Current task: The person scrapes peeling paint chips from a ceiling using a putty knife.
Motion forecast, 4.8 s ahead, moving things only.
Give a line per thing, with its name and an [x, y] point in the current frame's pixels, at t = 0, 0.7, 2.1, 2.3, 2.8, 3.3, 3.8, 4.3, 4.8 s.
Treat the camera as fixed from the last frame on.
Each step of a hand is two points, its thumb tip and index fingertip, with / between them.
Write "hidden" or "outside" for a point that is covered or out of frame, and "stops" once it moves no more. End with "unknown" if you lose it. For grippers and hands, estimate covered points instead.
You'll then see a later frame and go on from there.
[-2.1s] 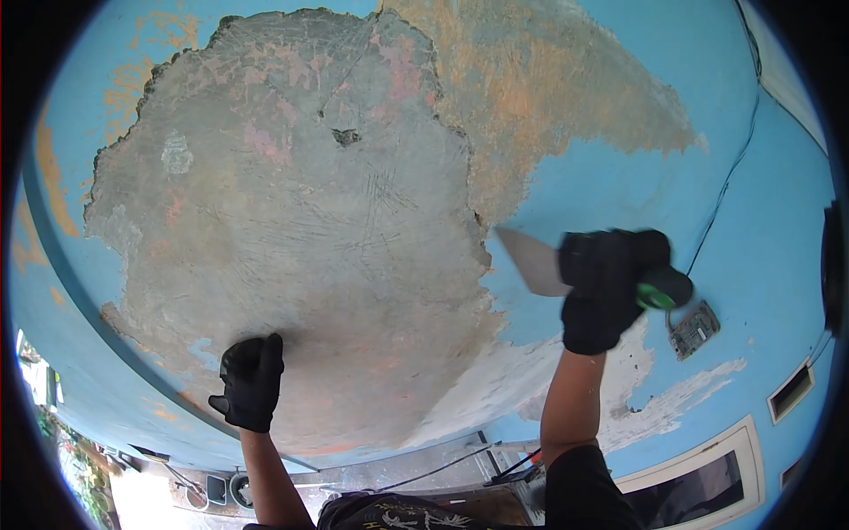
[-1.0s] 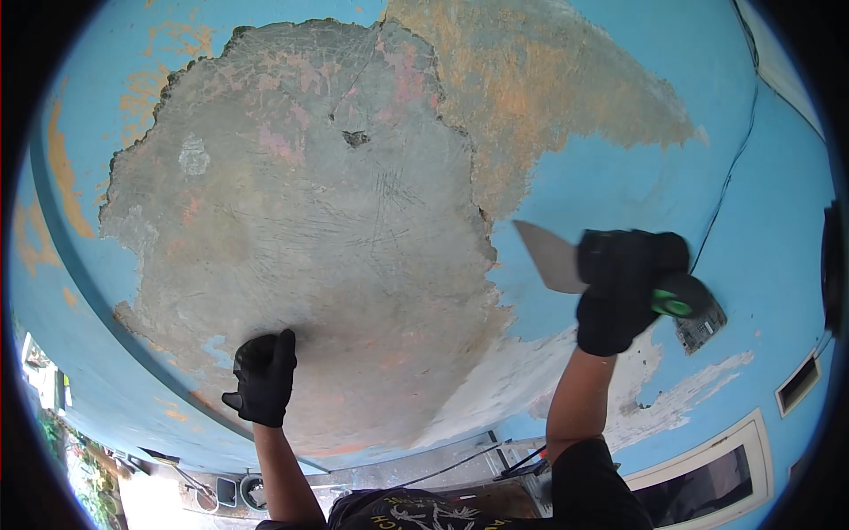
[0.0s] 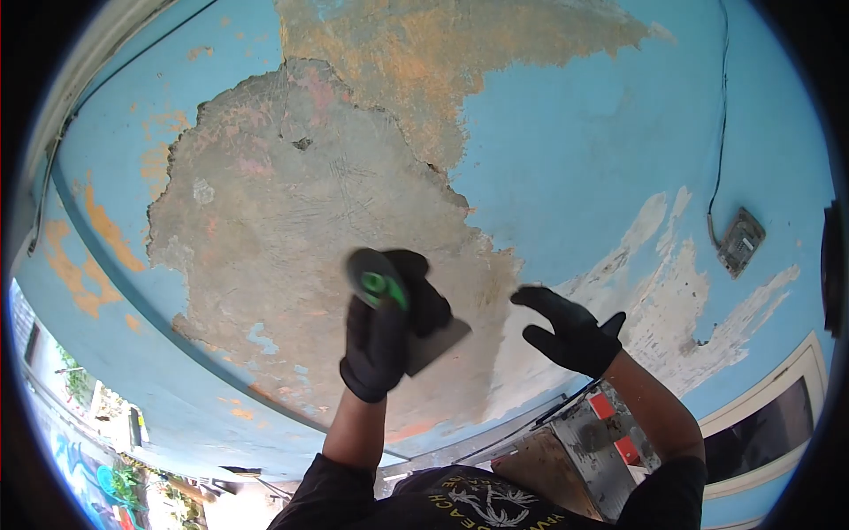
putty knife with black and green handle: [409, 315] [456, 179] [454, 208] [449, 210] [445, 206] [446, 197] [446, 199] [456, 194] [455, 212]
left hand: [406, 300]/[420, 264] [484, 142]/[466, 131] [456, 172]/[444, 157] [445, 177]/[434, 156] [438, 167]/[427, 154] [451, 159]/[437, 137] [451, 160]/[444, 151] [463, 161]/[453, 151] [469, 208]/[454, 187]
right hand: [530, 342]/[521, 306] [542, 391]/[551, 389] [542, 394]/[548, 377] stops

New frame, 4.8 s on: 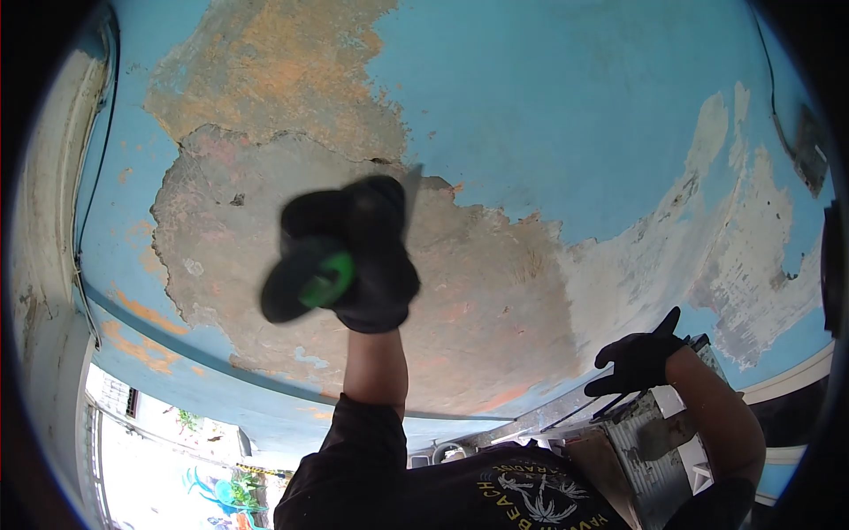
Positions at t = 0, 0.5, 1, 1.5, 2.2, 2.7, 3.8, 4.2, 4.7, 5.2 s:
putty knife with black and green handle: [356, 244] [550, 356] [378, 181] [355, 179] [390, 173] [428, 157] [404, 180] [397, 180] [382, 187] [390, 178]
left hand: [377, 230]/[344, 213] [588, 373]/[578, 318] [387, 325]/[387, 348] [387, 323]/[393, 352] stops
right hand: [591, 394]/[607, 359] [550, 363]/[554, 306] unknown

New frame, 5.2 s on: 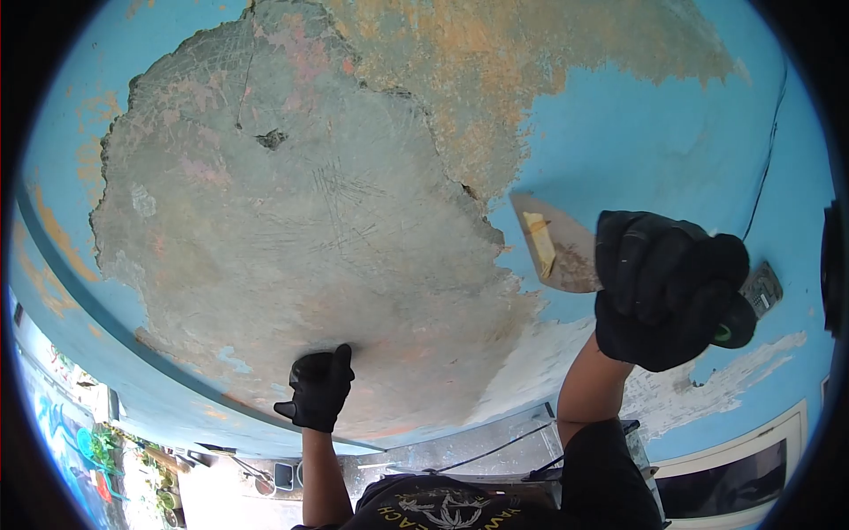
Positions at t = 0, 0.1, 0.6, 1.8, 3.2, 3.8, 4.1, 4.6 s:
putty knife with black and green handle: [610, 269] [629, 275] [598, 268] [597, 266] [569, 278] [609, 293] [579, 287] [604, 277]
right hand: [732, 325]/[699, 298] [718, 303]/[687, 290] [731, 334]/[694, 299] [734, 222]/[696, 267] [727, 322]/[671, 326] [750, 316]/[693, 333] [732, 323]/[679, 333] [761, 310]/[700, 314]

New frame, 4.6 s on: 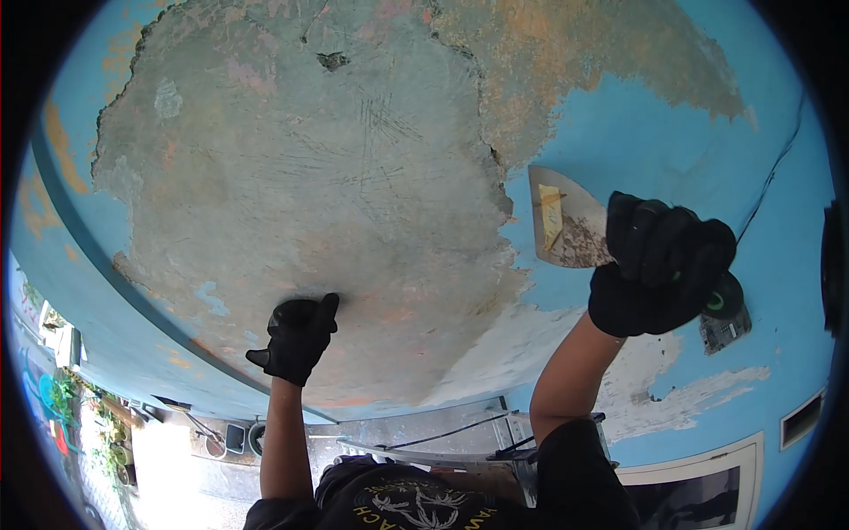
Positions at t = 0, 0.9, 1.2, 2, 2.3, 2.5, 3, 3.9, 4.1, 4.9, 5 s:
putty knife with black and green handle: [618, 242] [539, 385] [473, 467] [753, 235] [677, 216] [688, 238] [688, 263] [662, 233] [665, 243] [679, 271] [658, 244]
left hand: [335, 300]/[330, 332] [359, 350]/[353, 326] [470, 479]/[486, 442] [768, 239]/[764, 222] [701, 218]/[691, 223] [708, 231]/[698, 237] [714, 235]/[698, 234] [691, 215]/[679, 210] [696, 221]/[684, 218] [714, 234]/[695, 229] [691, 213]/[676, 211]
right hand: [746, 285]/[695, 285] [489, 417]/[482, 394] [456, 483]/[420, 439] [530, 415]/[549, 423] [530, 418]/[550, 422] stops

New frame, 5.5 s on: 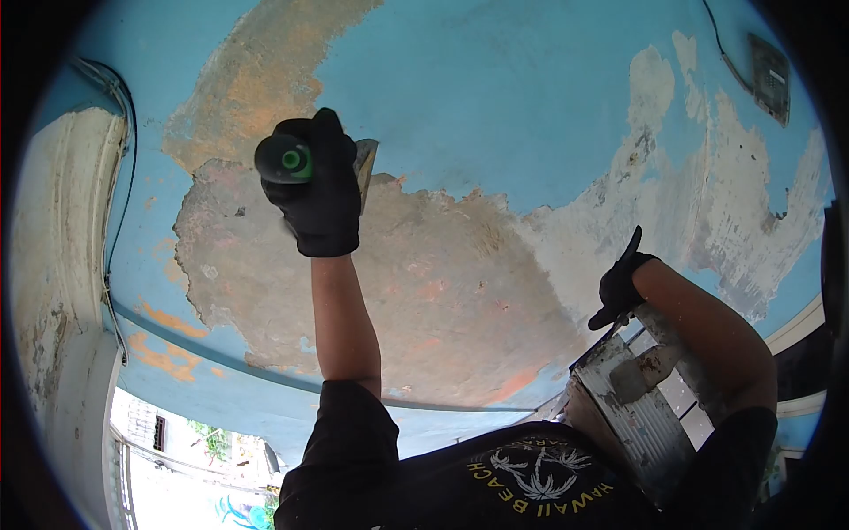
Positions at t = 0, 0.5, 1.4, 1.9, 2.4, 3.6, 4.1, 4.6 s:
putty knife with black and green handle: [325, 166] [330, 165] [325, 174] [327, 172] [326, 180] [478, 353] [456, 317] [367, 209]
left hand: [327, 129]/[321, 128] [333, 118]/[332, 131] [323, 137]/[315, 141] [319, 136]/[311, 142] [321, 141]/[311, 147] [494, 359]/[486, 340] [501, 323]/[474, 287] [366, 306]/[375, 314]
right hand: [593, 326]/[628, 313] [593, 326]/[629, 312] [593, 327]/[632, 310] [596, 333]/[628, 311] [593, 328]/[630, 310] [582, 313]/[598, 293] [454, 297]/[450, 266] [326, 128]/[357, 159]

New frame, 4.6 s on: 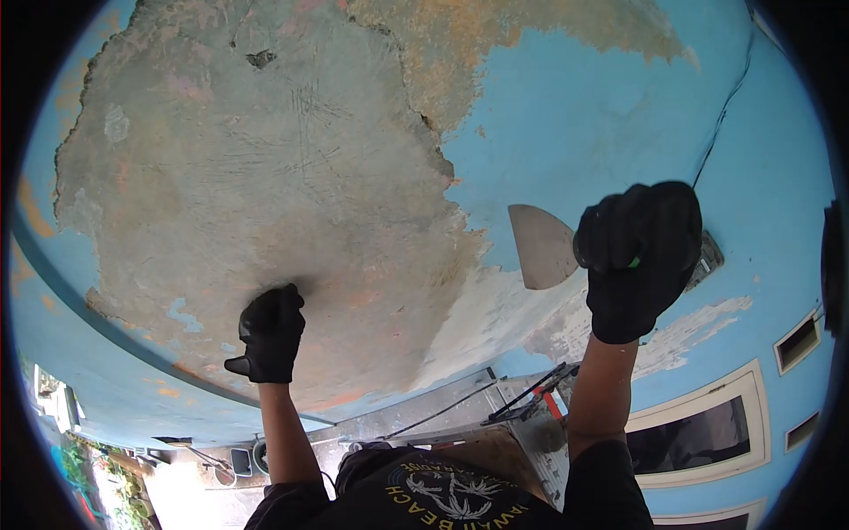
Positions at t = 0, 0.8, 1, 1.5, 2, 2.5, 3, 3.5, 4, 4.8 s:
putty knife with black and green handle: [584, 252] [541, 261] [507, 248] [519, 272] [480, 246] [474, 275] [463, 278] [484, 283] [481, 280] [480, 294]
right hand: [677, 195]/[650, 227] [648, 240]/[618, 277] [599, 230]/[573, 250] [630, 286]/[577, 313] [516, 281]/[502, 278] [485, 296]/[481, 307] [463, 288]/[466, 287] [464, 285]/[466, 285] [482, 287]/[478, 292] [459, 306]/[461, 309]

